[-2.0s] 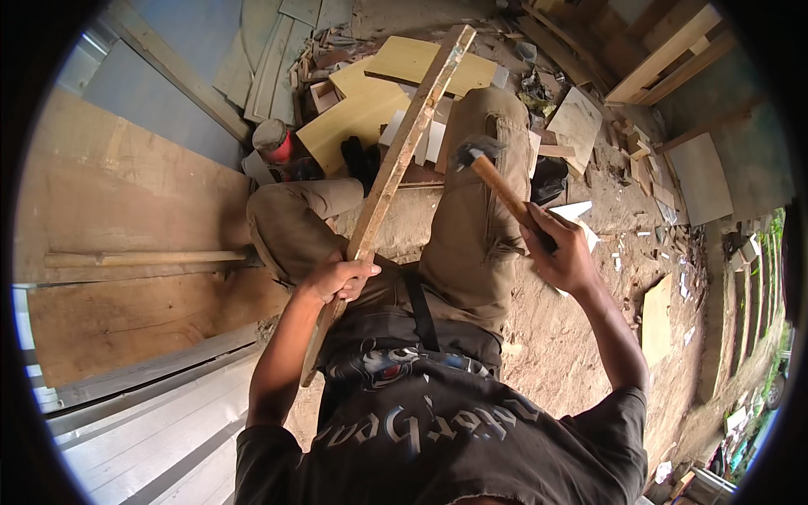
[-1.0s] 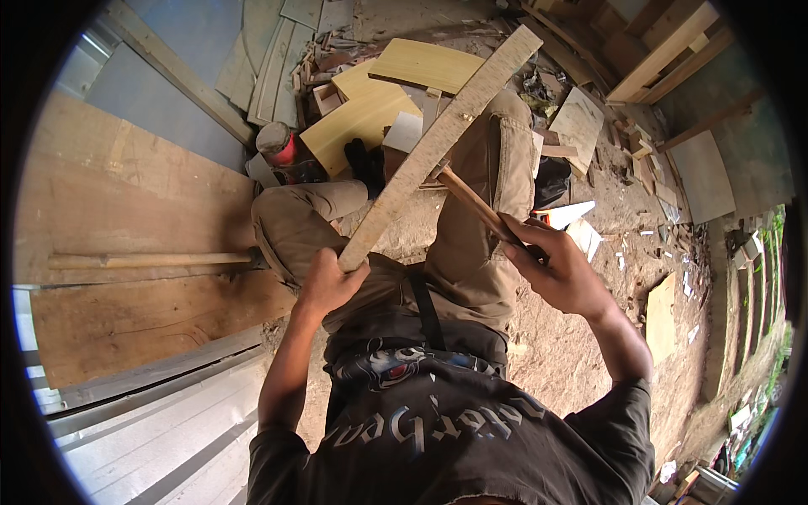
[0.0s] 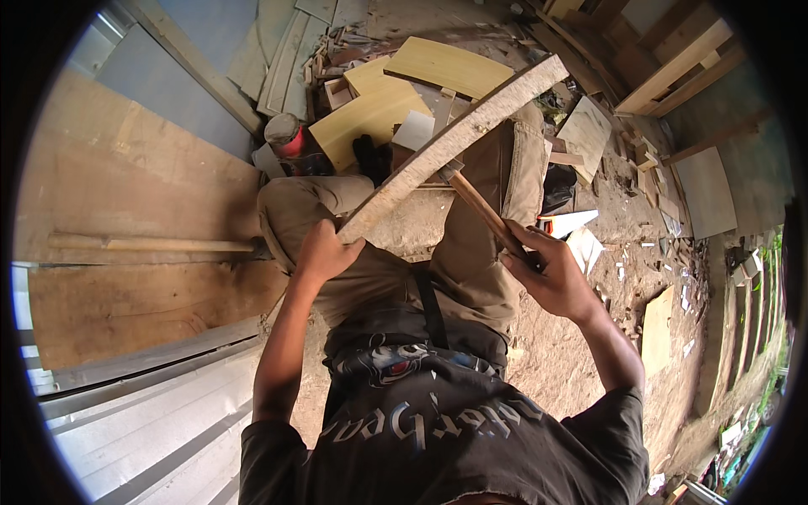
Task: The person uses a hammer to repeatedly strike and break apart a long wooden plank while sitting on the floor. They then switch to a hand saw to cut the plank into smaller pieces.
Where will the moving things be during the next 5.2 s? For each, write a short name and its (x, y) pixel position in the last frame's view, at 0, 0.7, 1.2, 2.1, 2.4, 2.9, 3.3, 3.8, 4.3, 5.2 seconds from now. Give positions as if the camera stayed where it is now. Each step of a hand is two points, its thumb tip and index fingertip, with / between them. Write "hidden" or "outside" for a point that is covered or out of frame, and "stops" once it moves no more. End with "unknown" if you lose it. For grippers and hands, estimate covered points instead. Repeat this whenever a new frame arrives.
long narrow wooden plank: (417, 169) (399, 170) (394, 181) (392, 184) (394, 201) (377, 189) (257, 175) (274, 159) (108, 91) (255, 184)
claw hammer with wooden handle: (486, 211) (483, 197) (479, 200) (480, 205) (478, 219) (473, 191) (545, 226) (462, 175) (390, 167) (345, 267)
left hand: (364, 238)/(340, 240) (502, 97)/(489, 109) (496, 120)/(475, 113) (488, 142)/(465, 140) (476, 174)/(464, 177) (470, 124)/(456, 127) (267, 70)/(268, 89) (277, 35)/(299, 64) unknown
right hand: (508, 260)/(510, 226) (504, 243)/(504, 205) (502, 244)/(502, 222) (513, 247)/(506, 210) (508, 249)/(499, 212) (502, 238)/(499, 198) (562, 275)/(561, 246) (465, 232)/(466, 212) (387, 227)/(388, 209) (382, 315)/(369, 310)

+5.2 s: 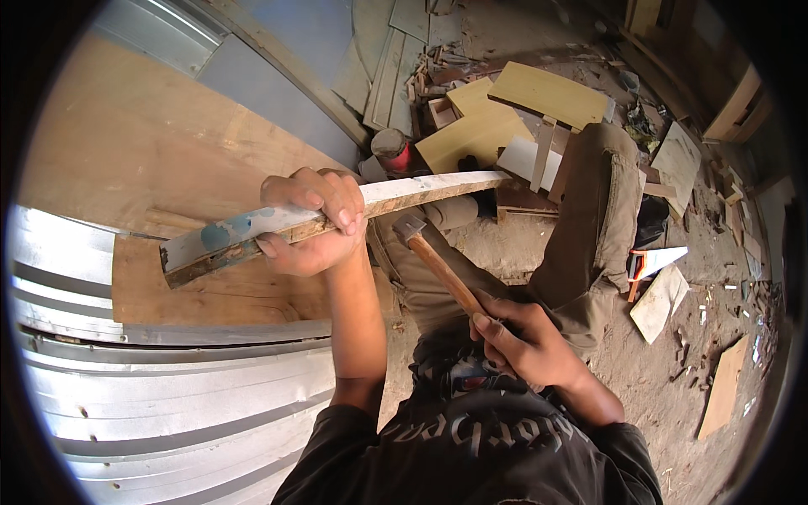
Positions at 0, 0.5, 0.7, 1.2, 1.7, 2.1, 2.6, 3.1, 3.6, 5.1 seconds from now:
long narrow wooden plank: (385, 196) (386, 198) (384, 196) (373, 207) (389, 204) (400, 173) (471, 154) (494, 166) (498, 164) (461, 133)
claw hammer with wooden handle: (452, 280) (486, 283) (529, 274) (563, 232) (493, 206) (459, 173) (532, 156) (568, 201) (531, 221) (537, 206)
left hand: (245, 254)/(308, 200) (258, 201)/(307, 182) (255, 194)/(299, 190) (234, 226)/(274, 217) (227, 308)/(251, 275) (252, 321)/(272, 264) (396, 271)/(392, 252) (450, 266)/(476, 283) (467, 269)/(479, 277) (470, 219)/(475, 208)
right hand: (479, 328)/(468, 323) (529, 334)/(490, 292) (511, 315)/(523, 264) (573, 215)/(560, 225) (478, 170)/(462, 188) (430, 151)/(433, 167) (498, 122)/(503, 134) (548, 159)/(544, 181) (492, 201)/(501, 232) (543, 223)/(533, 223)

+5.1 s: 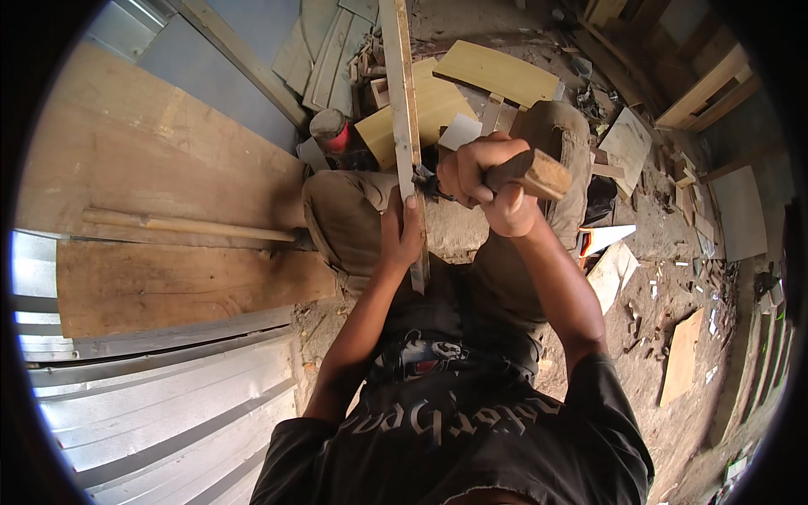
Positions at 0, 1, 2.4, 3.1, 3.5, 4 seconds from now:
long narrow wooden plank: (403, 107) (366, 106) (386, 133) (380, 138) (378, 141) (362, 145)
claw hammer with wooden handle: (486, 178) (455, 157) (442, 164) (451, 188) (461, 193) (477, 183)
left hand: (411, 196)/(416, 185) (366, 170)/(397, 186) (356, 33)/(380, 58) (374, 41)/(376, 63) (384, 57)/(371, 70) (351, 55)/(350, 71)
right hand: (495, 195)/(481, 197) (411, 127)/(416, 123) (510, 106)/(433, 177) (554, 196)/(470, 209) (569, 210)/(506, 220) (617, 159)/(563, 185)

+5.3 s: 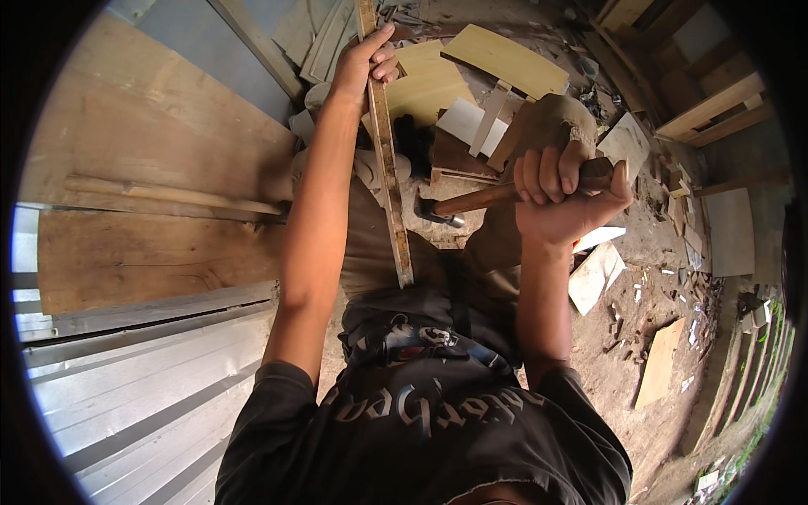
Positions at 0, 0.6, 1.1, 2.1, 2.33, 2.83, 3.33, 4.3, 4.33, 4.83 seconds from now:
long narrow wooden plank: (381, 124) (351, 120) (363, 124) (371, 124) (369, 124) (342, 130) (384, 119) (384, 112) (383, 113) (337, 127)
claw hammer with wooden handle: (499, 196) (423, 194) (425, 201) (418, 197) (450, 189) (466, 192) (483, 166) (465, 163) (464, 163) (494, 172)
left hand: (388, 26)/(383, 45) (310, 19)/(344, 40) (347, 9)/(356, 41) (354, 14)/(368, 47) (347, 21)/(359, 51) (310, 30)/(326, 58) outside/(385, 37) (405, 19)/(396, 46) (403, 20)/(395, 46) (312, 39)/(314, 51)
right hand: (632, 169)/(569, 187) (390, 189)/(394, 175) (392, 192)/(399, 187) (391, 187)/(397, 178) (426, 174)/(432, 164) (453, 147)/(462, 179) (622, 133)/(480, 175) (681, 232)/(546, 203) (679, 227)/(548, 202) (657, 159)/(620, 188)

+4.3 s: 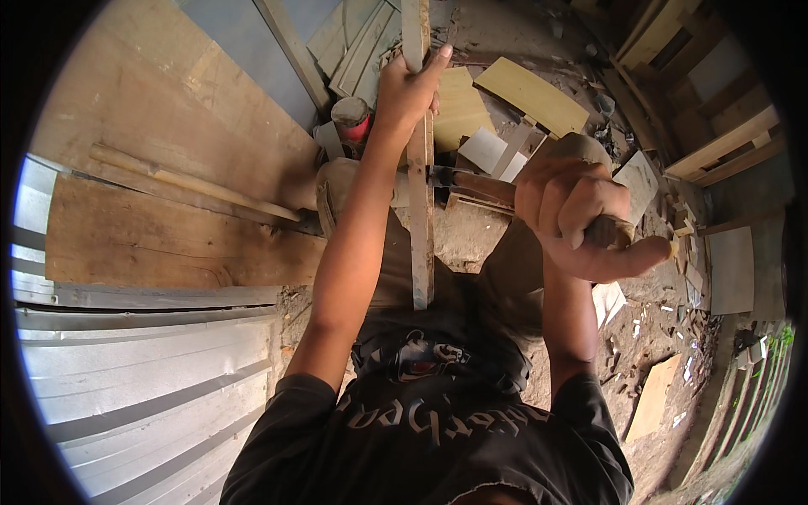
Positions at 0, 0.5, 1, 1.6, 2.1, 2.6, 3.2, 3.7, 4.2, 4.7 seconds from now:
long narrow wooden plank: (420, 136) (381, 144) (375, 142) (413, 137) (434, 134) (424, 137) (440, 136) (409, 133) (386, 141) (426, 142)
claw hammer with wooden handle: (505, 193) (520, 203) (532, 217) (488, 207) (471, 204) (523, 216) (535, 193) (515, 194) (504, 202) (508, 192)
left hand: (449, 51)/(437, 74) (367, 56)/(368, 68) (376, 52)/(368, 71) (442, 54)/(428, 67) (471, 59)/(453, 69) (454, 59)/(437, 72) (477, 65)/(463, 75) (430, 61)/(417, 74) (396, 61)/(386, 73) (455, 62)/(448, 71)
right hand: (679, 257)/(571, 233) (664, 198)/(630, 224) (678, 219)/(633, 235) (446, 188)/(455, 172) (445, 186)/(451, 181) (613, 219)/(520, 211) (652, 209)/(525, 204) (644, 226)/(574, 234) (620, 228)/(556, 238) (606, 234)/(549, 249)

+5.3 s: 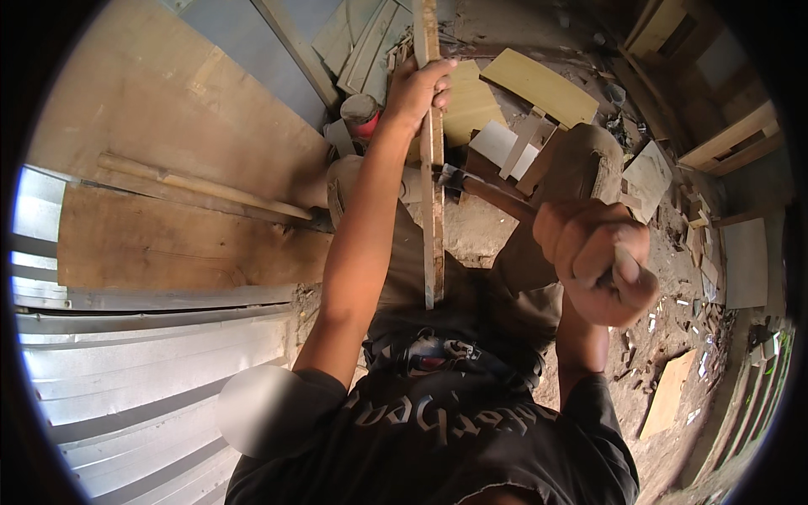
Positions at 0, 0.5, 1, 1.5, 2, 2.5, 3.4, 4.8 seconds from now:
long narrow wooden plank: (432, 139) (386, 154) (422, 134) (450, 137) (434, 130) (399, 133) (442, 135) (456, 137)
claw hammer with wooden handle: (515, 207) (577, 226) (520, 169) (531, 147) (527, 150) (537, 174) (537, 149) (554, 143)
left hand: (450, 62)/(440, 71) (382, 72)/(374, 82) (389, 25)/(427, 58) (459, 25)/(467, 70) (468, 47)/(459, 64) (399, 45)/(402, 61) (479, 55)/(467, 68) (494, 60)/(481, 75)
right hand: (630, 262)/(589, 278) (720, 303)/(677, 311) (658, 171)/(587, 210) (647, 139)/(578, 183) (675, 199)/(594, 216) (711, 171)/(681, 200) (678, 145)/(624, 180) (694, 127)/(631, 157)

